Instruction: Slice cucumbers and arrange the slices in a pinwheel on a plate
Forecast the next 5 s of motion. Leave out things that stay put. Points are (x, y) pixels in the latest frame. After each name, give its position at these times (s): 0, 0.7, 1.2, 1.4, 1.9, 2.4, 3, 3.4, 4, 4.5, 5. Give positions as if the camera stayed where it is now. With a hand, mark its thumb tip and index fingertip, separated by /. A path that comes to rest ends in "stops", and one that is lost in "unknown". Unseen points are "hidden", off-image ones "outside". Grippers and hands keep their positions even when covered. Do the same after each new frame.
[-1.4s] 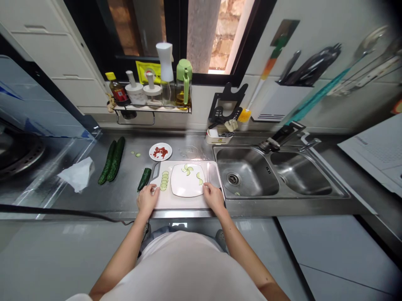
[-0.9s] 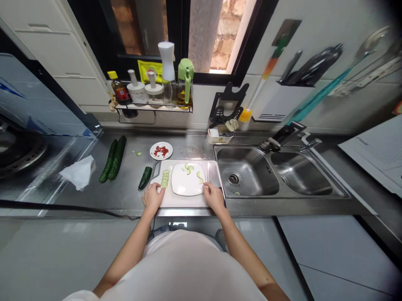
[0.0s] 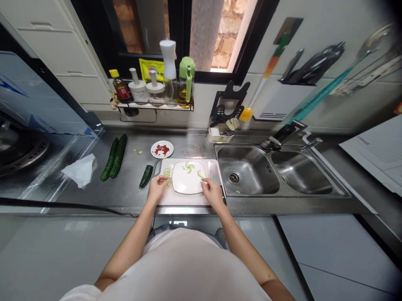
thin cucumber slice: (169, 180) (184, 180) (188, 180) (188, 180) (188, 177) (189, 175) (195, 172) (198, 174) stops
left hand: (170, 178)/(167, 178) (184, 178)/(181, 178) (186, 178)/(186, 175) (187, 180)/(186, 174) (189, 179)/(187, 170) (188, 178)/(187, 171) (192, 174)/(191, 173) (195, 176)/(195, 175) (196, 175)/(197, 175) (196, 176)/(200, 174) (196, 177)/(201, 177)
right hand: (203, 182)/(201, 180) (187, 177)/(185, 179) (189, 179)/(189, 181) (190, 179)/(189, 181) (192, 179)/(191, 182) (192, 179)/(192, 180) (199, 172)/(197, 173) (203, 173)/(202, 174) (204, 173)/(202, 174) (204, 171)/(204, 171) (202, 177)/(201, 177)

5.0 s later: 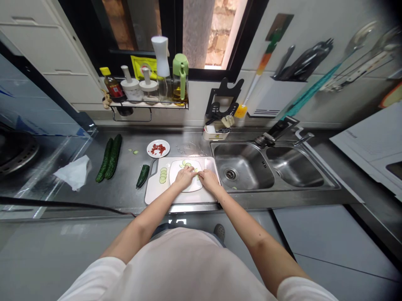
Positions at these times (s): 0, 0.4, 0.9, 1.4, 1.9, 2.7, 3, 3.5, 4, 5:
left hand: (193, 175)/(198, 175) (192, 175)/(197, 175) (191, 176)/(196, 174) (192, 177)/(197, 175) (191, 175)/(197, 175) (192, 175)/(196, 176) (190, 175)/(196, 175) (191, 175)/(196, 174) (189, 175)/(196, 173) (159, 182)/(158, 179)

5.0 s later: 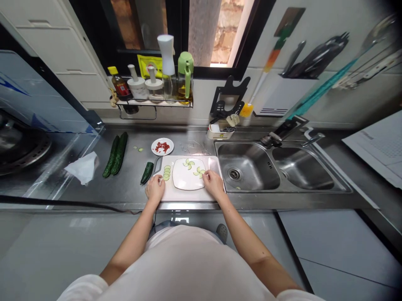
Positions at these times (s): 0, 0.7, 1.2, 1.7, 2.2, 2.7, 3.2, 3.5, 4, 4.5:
thin cucumber slice: (166, 178) (166, 177) (178, 177) (182, 175) (186, 176) (186, 175) (186, 172) (187, 171) (188, 175) (187, 179)
left hand: (162, 180)/(162, 177) (164, 178)/(164, 176) (176, 175)/(174, 170) (180, 174)/(177, 169) (184, 170)/(183, 170) (185, 172)/(183, 168) (186, 171)/(183, 162) (188, 172)/(187, 162) (186, 175)/(188, 167) (185, 180)/(188, 176)
right hand: (204, 174)/(204, 175) (201, 178)/(201, 179) (189, 173)/(187, 172) (186, 173)/(186, 176) (189, 173)/(188, 175) (189, 174)/(188, 177) (189, 174)/(188, 176) (190, 174)/(190, 176) (191, 178)/(190, 180) (190, 182)/(190, 183)

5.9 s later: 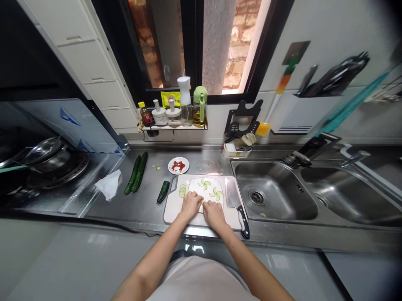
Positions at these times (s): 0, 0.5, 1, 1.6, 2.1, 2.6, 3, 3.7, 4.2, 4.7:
thin cucumber slice: (182, 194) (182, 194) (182, 194) (182, 194) (181, 194) (186, 192) (200, 196) stops
left hand: (201, 201)/(203, 200) (200, 201)/(203, 200) (197, 199)/(198, 195) (182, 195)/(178, 193) (180, 195)/(180, 195) (186, 190)/(185, 188) (200, 194)/(200, 191) (194, 186)/(197, 189) (200, 192)/(198, 186) (200, 194)/(197, 185)
right hand: (205, 206)/(204, 207) (205, 207)/(203, 205) (205, 207)/(203, 204) (206, 207)/(204, 207) (206, 206)/(205, 205) (207, 199)/(205, 195) (200, 195)/(201, 198) (201, 190)/(201, 192) (202, 192)/(201, 195) (202, 194)/(203, 198)

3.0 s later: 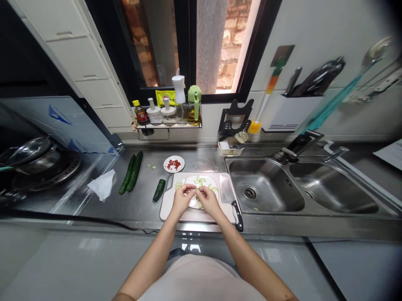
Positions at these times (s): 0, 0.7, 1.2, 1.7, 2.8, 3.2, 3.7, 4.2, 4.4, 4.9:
left hand: (196, 189)/(196, 187) (190, 182)/(193, 186) (196, 188)/(194, 182) (196, 189)/(193, 181) (197, 196)/(196, 190) (195, 201)/(197, 199) (195, 201)/(195, 201) (195, 202)/(197, 200) (195, 205)/(198, 204) (194, 206)/(199, 205)
right hand: (196, 190)/(197, 193) (197, 185)/(197, 188) (198, 188)/(197, 190) (198, 190)/(199, 193) (200, 195)/(200, 197) (202, 197)/(200, 199) (202, 198)/(200, 199) (202, 197)/(201, 198) (201, 198)/(201, 199) (206, 199)/(205, 200)

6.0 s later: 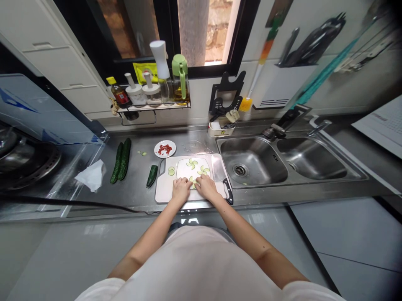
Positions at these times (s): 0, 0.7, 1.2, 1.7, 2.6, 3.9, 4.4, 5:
thin cucumber slice: (171, 172) (171, 172) (171, 172) (175, 173) (184, 172) (182, 169) stops
left hand: (189, 185)/(192, 185) (168, 176)/(168, 172) (171, 174)/(169, 171) (175, 173)/(173, 169) (181, 169)/(181, 170) (181, 171)/(181, 164) (180, 170)/(182, 164) (175, 170)/(175, 166)
right hand: (196, 183)/(197, 183) (201, 181)/(200, 178) (202, 182)/(200, 179) (198, 175)/(196, 174) (187, 171)/(186, 173) (185, 171)/(185, 173) (184, 171)/(184, 171) (185, 173)/(184, 174)

